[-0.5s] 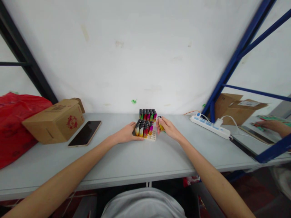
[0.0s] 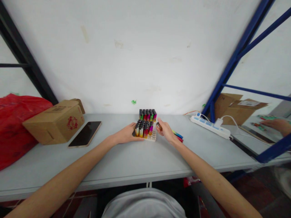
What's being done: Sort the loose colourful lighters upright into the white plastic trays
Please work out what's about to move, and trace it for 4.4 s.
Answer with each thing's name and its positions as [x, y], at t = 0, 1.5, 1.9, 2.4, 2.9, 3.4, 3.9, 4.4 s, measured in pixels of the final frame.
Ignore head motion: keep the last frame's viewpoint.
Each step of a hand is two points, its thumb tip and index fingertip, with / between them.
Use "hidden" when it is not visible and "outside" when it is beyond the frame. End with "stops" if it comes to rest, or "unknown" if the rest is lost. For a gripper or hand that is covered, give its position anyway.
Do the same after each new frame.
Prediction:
white and yellow lighter: [160, 127] [152, 129] stops
blue and yellow lighter: [178, 134] [178, 134] [178, 134] [178, 134] [177, 126] [166, 121] [162, 125] [161, 125]
right hand: [156, 119]/[160, 131] [148, 128]/[153, 132] [146, 130]/[155, 134] [172, 125]/[175, 127] [175, 126]/[175, 125] [162, 116]/[163, 124] [156, 122]/[162, 130] [156, 122]/[159, 129]

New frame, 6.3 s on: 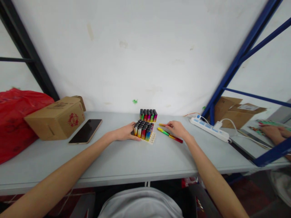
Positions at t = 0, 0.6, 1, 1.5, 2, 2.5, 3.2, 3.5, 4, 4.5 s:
red and orange lighter: [165, 125] [173, 119] [164, 123] [164, 125] [158, 128] [155, 129] stops
green and yellow lighter: [163, 131] [163, 131] [163, 131] [163, 131] hidden hidden [163, 127] [168, 121] stops
right hand: [166, 126]/[166, 127] [174, 112]/[173, 114] [159, 120]/[161, 126] [158, 123]/[164, 130] [156, 123]/[159, 130] [152, 129]/[155, 133] [163, 130]/[164, 129] [167, 117]/[167, 120] [163, 117]/[168, 126] [162, 120]/[165, 126]

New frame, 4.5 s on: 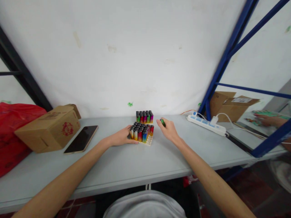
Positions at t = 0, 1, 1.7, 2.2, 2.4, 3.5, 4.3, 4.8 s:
green and yellow lighter: [163, 123] [153, 132] stops
red and yellow lighter: [171, 138] [171, 138] [171, 138] [171, 138] [171, 138] [161, 124] [164, 124] [160, 126]
right hand: [157, 121]/[161, 126] [149, 132]/[151, 131] [158, 133]/[162, 129] [165, 134]/[169, 132] [167, 139]/[169, 135] [162, 122]/[161, 121] [160, 120]/[165, 129] [157, 123]/[161, 129]

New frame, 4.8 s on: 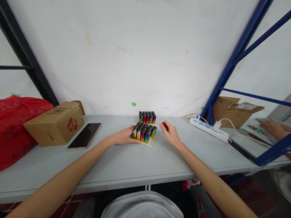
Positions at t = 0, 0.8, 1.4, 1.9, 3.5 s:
white plastic tray of lighters: [144, 138] [144, 138] [145, 135] [149, 127] [148, 131]
blue and yellow lighter: [147, 137] [147, 137] [150, 134] [154, 126] [152, 130]
red and yellow lighter: [165, 127] [153, 135] [154, 131] [157, 124] [156, 128]
left hand: [141, 144]/[143, 131] [141, 143]/[143, 132] [145, 140]/[143, 131] [149, 133]/[146, 126] [147, 136]/[145, 130]
right hand: [160, 124]/[164, 130] [151, 135]/[154, 136] [151, 140]/[154, 129] [150, 132]/[151, 122] [148, 136]/[150, 124]

